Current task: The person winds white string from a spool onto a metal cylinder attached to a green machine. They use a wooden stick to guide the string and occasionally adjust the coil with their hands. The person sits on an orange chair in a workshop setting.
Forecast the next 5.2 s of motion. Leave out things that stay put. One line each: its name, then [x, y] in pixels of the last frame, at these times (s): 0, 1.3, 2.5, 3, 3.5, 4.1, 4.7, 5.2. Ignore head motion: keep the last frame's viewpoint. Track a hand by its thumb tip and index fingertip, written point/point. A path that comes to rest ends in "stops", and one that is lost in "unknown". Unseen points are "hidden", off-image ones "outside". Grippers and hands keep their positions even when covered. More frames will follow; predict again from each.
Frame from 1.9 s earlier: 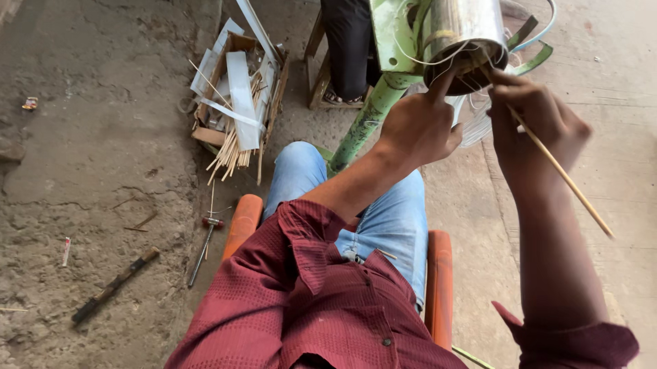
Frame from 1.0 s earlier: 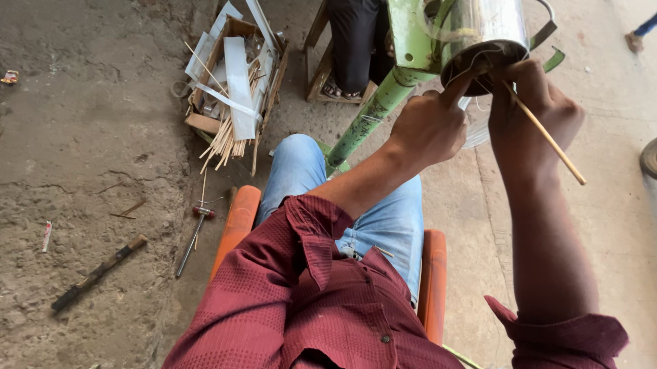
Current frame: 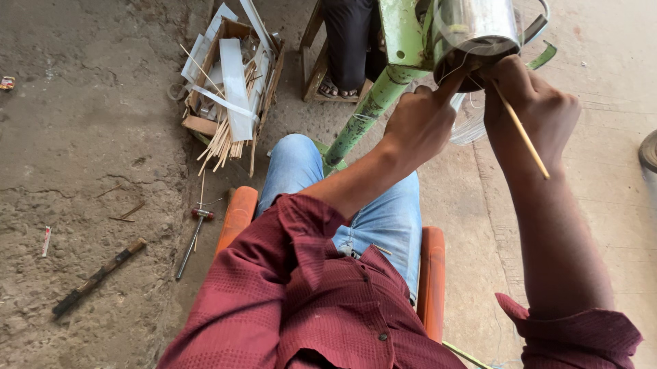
shiny metal cylinder: [476, 37] [470, 43] [473, 52] [470, 76] stops
thin wooden stick: [518, 125] [492, 162] [502, 151] hidden hidden hidden [503, 204] [537, 170]
thick dark wooden rod: [100, 278] [100, 278] [100, 278] [100, 278] [100, 278] [104, 258] [484, 308] [544, 270]
left hand: [435, 116]/[426, 115] [453, 73]/[436, 16] [463, 75]/[481, 13] [227, 135]/[218, 110] [190, 199]/[185, 194] [136, 238]/[121, 246] outside [564, 212]/[552, 199]
right hand: [492, 66]/[498, 87] [478, 107]/[484, 111] [492, 110]/[501, 109] [375, 243]/[373, 230] [401, 217]/[405, 213] [399, 237]/[399, 225] [411, 283]/[456, 271] [496, 286]/[516, 275]

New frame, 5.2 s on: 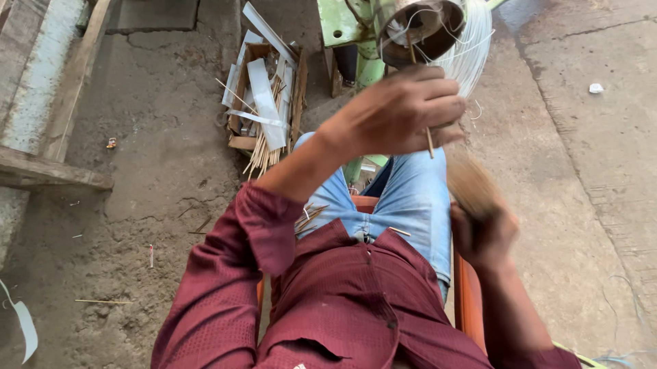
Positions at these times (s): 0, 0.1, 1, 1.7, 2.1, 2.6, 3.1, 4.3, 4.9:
shiny metal cylinder: [419, 23] [419, 23] [419, 23] [419, 23] [428, 19] [424, 14] [440, 21] [427, 23] [445, 17]
thin wooden stick: [421, 97] [428, 106] [432, 110] [437, 94] [451, 60] [451, 60] [451, 60] [451, 60] [479, 66]
thick dark wooden rod: [474, 195] [492, 261] [438, 181] [456, 204] [405, 234] [398, 237] [409, 229] [425, 225] [463, 170]
left hand: [464, 131]/[451, 122] [467, 133]/[444, 125] [451, 121]/[430, 125] [451, 100]/[441, 100] [419, 41]/[413, 34] [414, 29]/[408, 22] [448, 48]/[439, 41] [421, 56]/[404, 57] [392, 61]/outside
right hand: [463, 226]/[481, 212] [448, 212]/[461, 200] [427, 186]/[443, 174] [431, 191]/[447, 179] [415, 262]/[426, 254] [420, 269]/[418, 240] [423, 238]/[427, 217] [428, 251]/[432, 234] [433, 47]/[451, 37]

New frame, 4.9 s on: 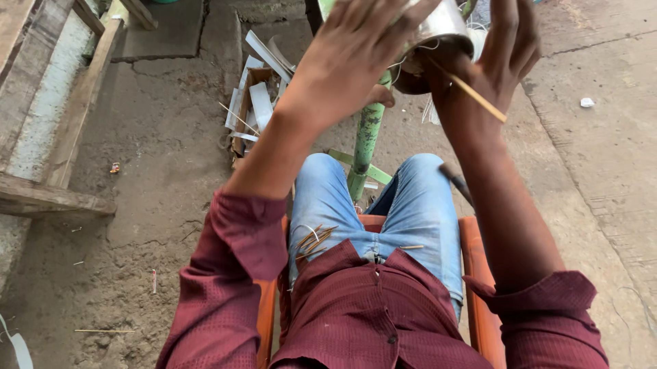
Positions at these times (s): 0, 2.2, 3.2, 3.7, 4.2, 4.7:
shiny metal cylinder: [431, 36] [427, 59] [406, 42] [391, 46] [394, 49] [398, 52]
thin wooden stick: [469, 91] [457, 255] [540, 214] [443, 178] [387, 113] [360, 109]
left hand: [382, 81]/[421, 9] [407, 90]/[425, 18] [408, 78]/[384, 21] [400, 108]/[406, 76] [405, 118]/[391, 120] [398, 116]/[388, 123]
right hand: [422, 66]/[438, 57] [450, 263]/[441, 259] [500, 182]/[520, 191] [457, 135]/[483, 146] [413, 77]/[422, 80] [395, 63]/[411, 73]

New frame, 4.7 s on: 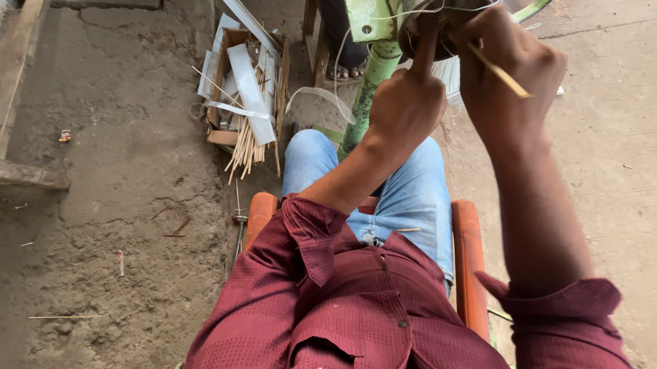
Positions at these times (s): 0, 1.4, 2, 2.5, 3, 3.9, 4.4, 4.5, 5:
shiny metal cylinder: [439, 18] [446, 9] [465, 8] [467, 12] [464, 21] [462, 4] outside outside outside
thin wooden stick: [495, 70] [451, 95] [461, 102] [455, 84] [449, 78] [439, 68] [444, 68] [452, 76] outside
left hand: [424, 92]/[413, 99] [412, 29]/outside [423, 21]/outside [428, 25]/outside [428, 37]/outside [427, 30]/outside [422, 30]/outside [426, 27]/outside [425, 29]/outside
right hand: [454, 28]/[472, 41] [433, 44]/[449, 13] [456, 58]/[463, 66] [461, 48]/[469, 37] [455, 47]/[461, 41] [460, 24]/[466, 16] [439, 39]/[448, 27] [445, 34]/[457, 23] [448, 7]/[459, 15]

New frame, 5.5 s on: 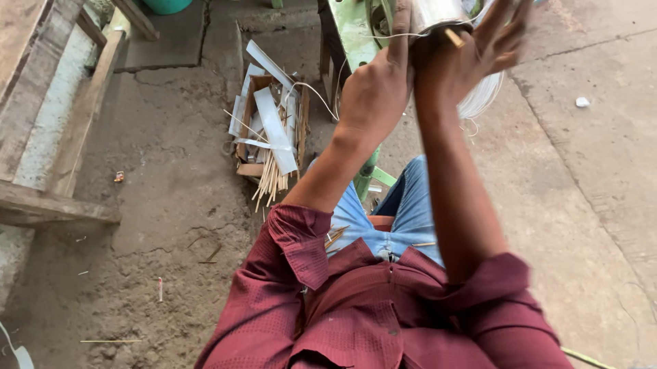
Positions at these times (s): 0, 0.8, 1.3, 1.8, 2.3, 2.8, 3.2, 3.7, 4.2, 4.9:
shiny metal cylinder: [435, 21] [427, 23] [358, 4] [386, 13] [424, 26] [421, 27] [420, 28] [423, 30] [407, 31] [407, 31]
thin wooden stick: [452, 37] [584, 128] [536, 223] [467, 231] [434, 149] [398, 60] [400, 77] [464, 80] [463, 88] [461, 104]
coil of white string: [480, 87] [480, 87] [409, 117] [352, 56] hidden hidden hidden hidden [303, 61] [303, 61]
green swivelling metal cradle: [357, 31] [357, 31] [399, 45] [359, 27] [455, 40] [351, 34] stops
left hand: [404, 59]/[391, 2] [398, 49]/[384, 10] [296, 24]/outside [420, 15]/outside [396, 46]/[411, 14] unknown
right hand: [426, 36]/[440, 24] [513, 151]/[513, 146] [532, 230]/[527, 222] [468, 225]/[481, 193] [453, 147]/[457, 129] [391, 72]/[410, 41] [387, 74]/[410, 49] [412, 67]/[414, 22] [455, 97]/[459, 74] [446, 94]/[451, 95]

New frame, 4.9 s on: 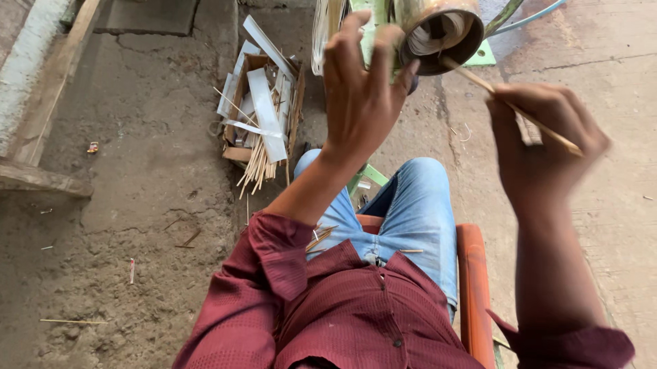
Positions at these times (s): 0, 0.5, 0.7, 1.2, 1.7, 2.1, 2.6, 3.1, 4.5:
shiny metal cylinder: [441, 29] [450, 25] [450, 23] [449, 23] [446, 23] [447, 22] [442, 23] [452, 24] [459, 9]
thin wooden stick: [513, 107] [471, 83] [466, 80] [466, 64] [463, 64] [452, 74] [443, 82] [449, 93] [465, 34]
left hand: [422, 63]/[400, 27] [413, 54]/[425, 27] [425, 70]/[425, 34] [417, 61]/[424, 34] [420, 66]/[421, 33] [417, 68]/[411, 37] [411, 51]/[418, 8] [412, 58]/[434, 28] [413, 47]/[424, 16]
right hand: [497, 94]/[504, 96] [458, 62]/[467, 75] [454, 55]/[462, 69] [446, 44]/[463, 54] [445, 39]/[456, 51] [433, 52]/[446, 46] [425, 59]/[441, 33] [437, 62]/[444, 58] [458, 30]/[468, 27]

